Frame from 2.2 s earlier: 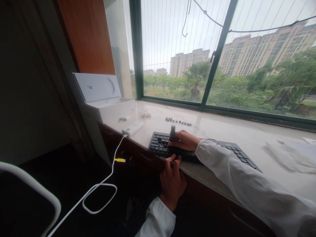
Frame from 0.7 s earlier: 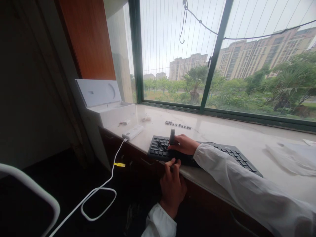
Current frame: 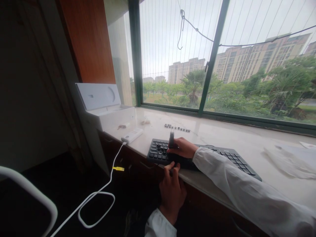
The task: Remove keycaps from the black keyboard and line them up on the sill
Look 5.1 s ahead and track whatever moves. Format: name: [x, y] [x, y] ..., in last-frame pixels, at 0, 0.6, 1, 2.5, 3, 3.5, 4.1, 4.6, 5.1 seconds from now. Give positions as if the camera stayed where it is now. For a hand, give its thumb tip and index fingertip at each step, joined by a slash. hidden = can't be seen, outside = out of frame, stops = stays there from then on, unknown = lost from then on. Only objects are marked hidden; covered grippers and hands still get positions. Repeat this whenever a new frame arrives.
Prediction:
right hand: [168, 152]/[171, 149] [168, 151]/[171, 150] [168, 151]/[171, 150] [164, 147]/[175, 150] [165, 149]/[175, 149] [166, 149]/[173, 148] [168, 144]/[177, 146] [169, 144]/[177, 146] [168, 148]/[172, 149]

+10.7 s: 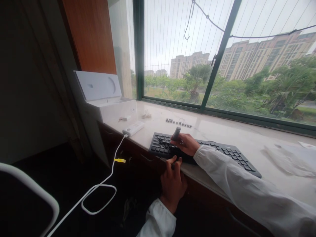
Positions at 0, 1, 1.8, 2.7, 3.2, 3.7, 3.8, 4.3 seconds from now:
dark gray keycap puller tool: [176, 134] [176, 133] [182, 129] [177, 135] stops
left hand: [177, 172]/[181, 160] [177, 172]/[181, 160] [174, 148]/[176, 145] [174, 145]/[173, 146] [174, 146]/[173, 144] [173, 142]/[172, 143] [172, 142]/[173, 143] [173, 144]/[168, 141]
right hand: [172, 142]/[172, 141] [172, 141]/[173, 140] [183, 133]/[183, 136] [179, 138]/[180, 138] stops

